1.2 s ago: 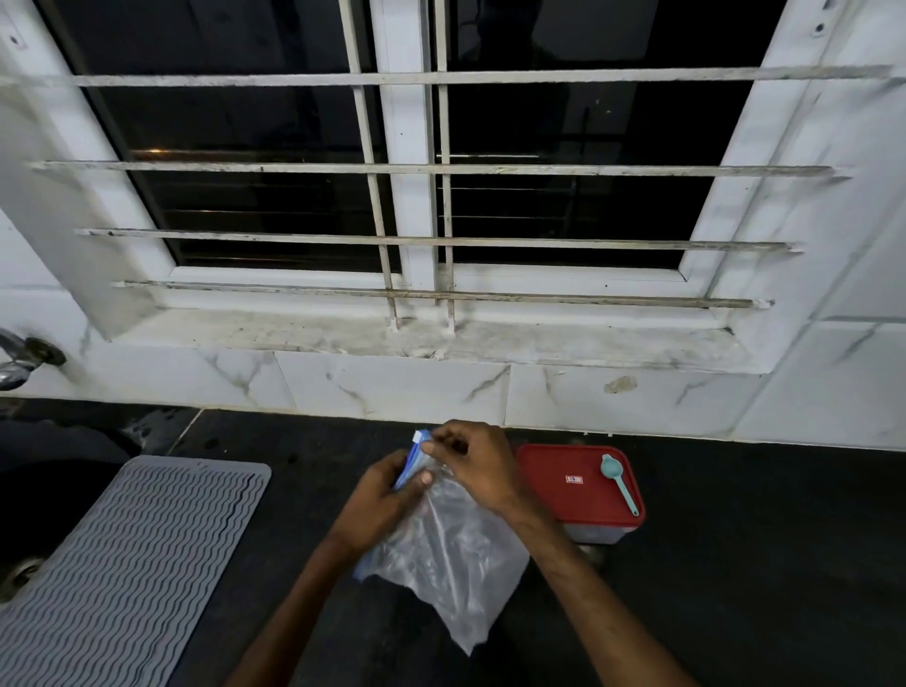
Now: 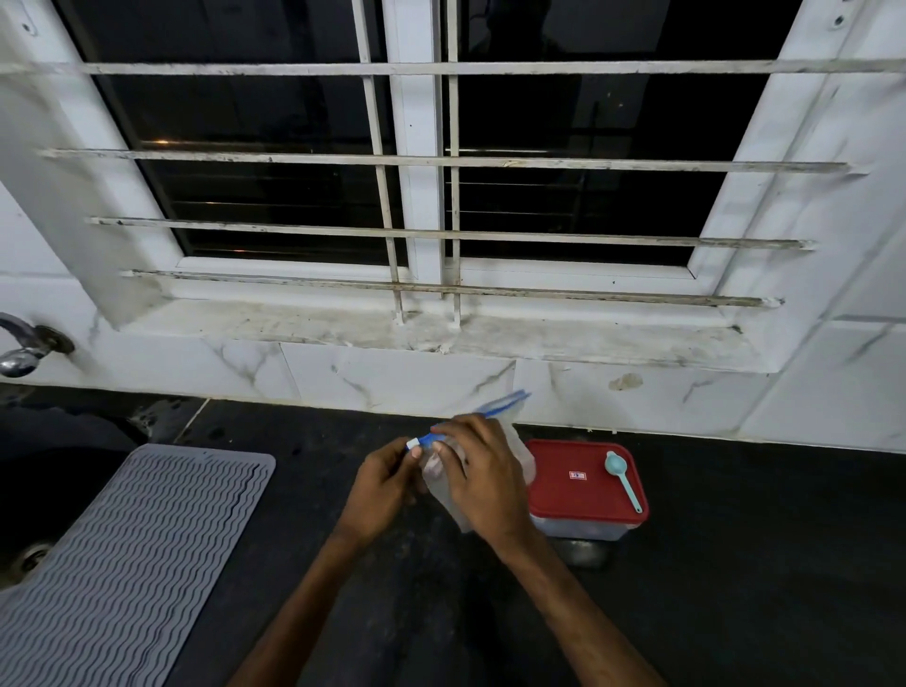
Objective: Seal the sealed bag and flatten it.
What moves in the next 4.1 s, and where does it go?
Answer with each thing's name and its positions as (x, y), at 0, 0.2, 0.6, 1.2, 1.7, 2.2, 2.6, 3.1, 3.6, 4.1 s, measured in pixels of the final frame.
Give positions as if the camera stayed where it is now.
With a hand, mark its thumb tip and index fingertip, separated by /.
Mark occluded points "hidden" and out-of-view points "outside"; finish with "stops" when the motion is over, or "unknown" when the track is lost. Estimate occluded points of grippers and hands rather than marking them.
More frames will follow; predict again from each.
clear plastic zip bag with blue seal: (450, 475) (462, 515) (440, 524) (432, 523) (424, 518) (408, 517) (391, 483) (411, 527) (419, 528) (412, 469)
left hand: (420, 448)/(435, 459) (416, 451)/(422, 468) (405, 452)/(410, 446) (406, 436)/(409, 442) (394, 429)/(400, 431) (363, 430)/(363, 445) (314, 445)/(319, 458) (383, 437)/(374, 425) (384, 476)/(381, 479) (355, 460)/(361, 467)
right hand: (439, 440)/(435, 425) (424, 442)/(420, 430) (415, 447)/(421, 450) (413, 434)/(413, 432) (434, 443)/(435, 446) (461, 446)/(461, 449) (446, 493)/(445, 493) (458, 495)/(479, 498) (476, 472)/(481, 455) (464, 468)/(459, 475)

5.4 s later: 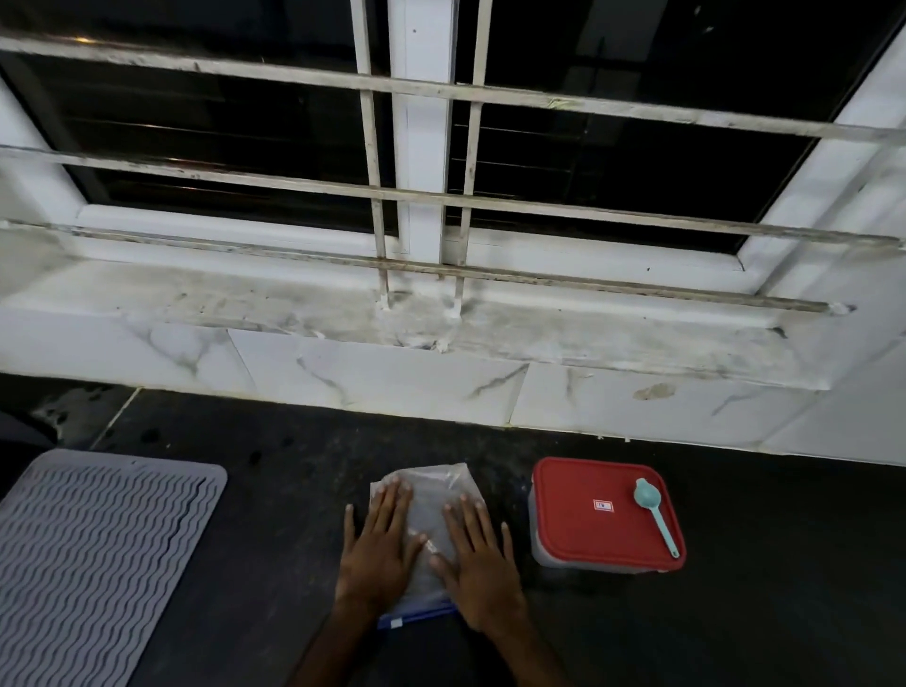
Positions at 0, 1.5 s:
clear plastic zip bag with blue seal: (428, 541) (439, 524)
left hand: (418, 538)/(403, 500) (492, 488)/(471, 456)
right hand: (435, 556)/(450, 516) (581, 489)/(610, 457)

